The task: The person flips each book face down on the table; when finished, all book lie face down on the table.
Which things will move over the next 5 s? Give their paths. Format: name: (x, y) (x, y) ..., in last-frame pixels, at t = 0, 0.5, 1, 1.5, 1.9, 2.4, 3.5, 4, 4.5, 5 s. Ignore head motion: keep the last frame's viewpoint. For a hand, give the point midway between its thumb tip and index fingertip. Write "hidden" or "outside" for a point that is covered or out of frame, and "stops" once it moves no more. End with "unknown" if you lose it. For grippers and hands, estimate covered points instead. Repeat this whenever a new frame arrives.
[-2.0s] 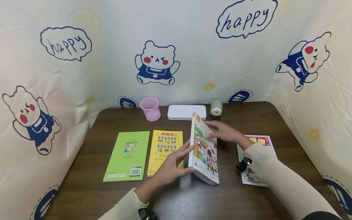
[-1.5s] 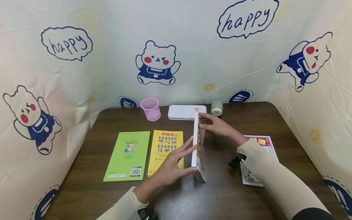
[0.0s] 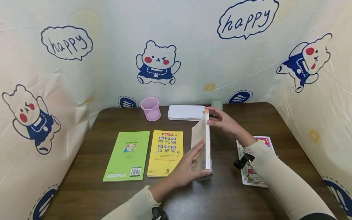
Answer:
thick cream paperback with illustrated cover: (202, 145) (204, 149) (205, 151) (207, 152) (210, 153) (213, 153) (208, 152) stops
left hand: (204, 156) (208, 160) (211, 162) (206, 174) (207, 174) unknown
right hand: (201, 116) (206, 120) (209, 123) (213, 127) (217, 130) (221, 131) (215, 132) (215, 132) (222, 133) (232, 135)

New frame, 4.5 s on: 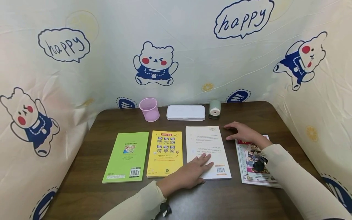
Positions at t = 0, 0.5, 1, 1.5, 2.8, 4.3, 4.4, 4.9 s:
right hand: (220, 133) (230, 134) (241, 136) (251, 137) stops

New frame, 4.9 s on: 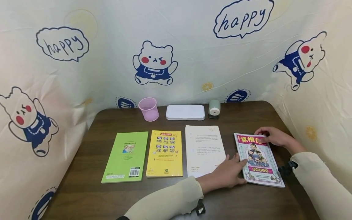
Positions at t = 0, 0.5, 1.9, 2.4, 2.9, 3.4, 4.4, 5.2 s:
pale blue book with pink title banner: (258, 158) (258, 158) (253, 152) (249, 148) (246, 146) (242, 145) (237, 145) (241, 146)
left hand: (244, 171) (246, 169) (246, 158) (245, 155) (244, 153) (245, 154) (247, 156) (234, 165)
right hand: (251, 138) (251, 138) (243, 132) (238, 129) (235, 125) (233, 118) (231, 116) (239, 117)

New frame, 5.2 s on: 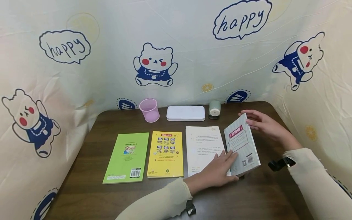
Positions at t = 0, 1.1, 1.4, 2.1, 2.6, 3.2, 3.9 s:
pale blue book with pink title banner: (241, 146) (249, 152) (249, 152) (247, 151) stops
right hand: (239, 117) (246, 126) (247, 127) (246, 130) stops

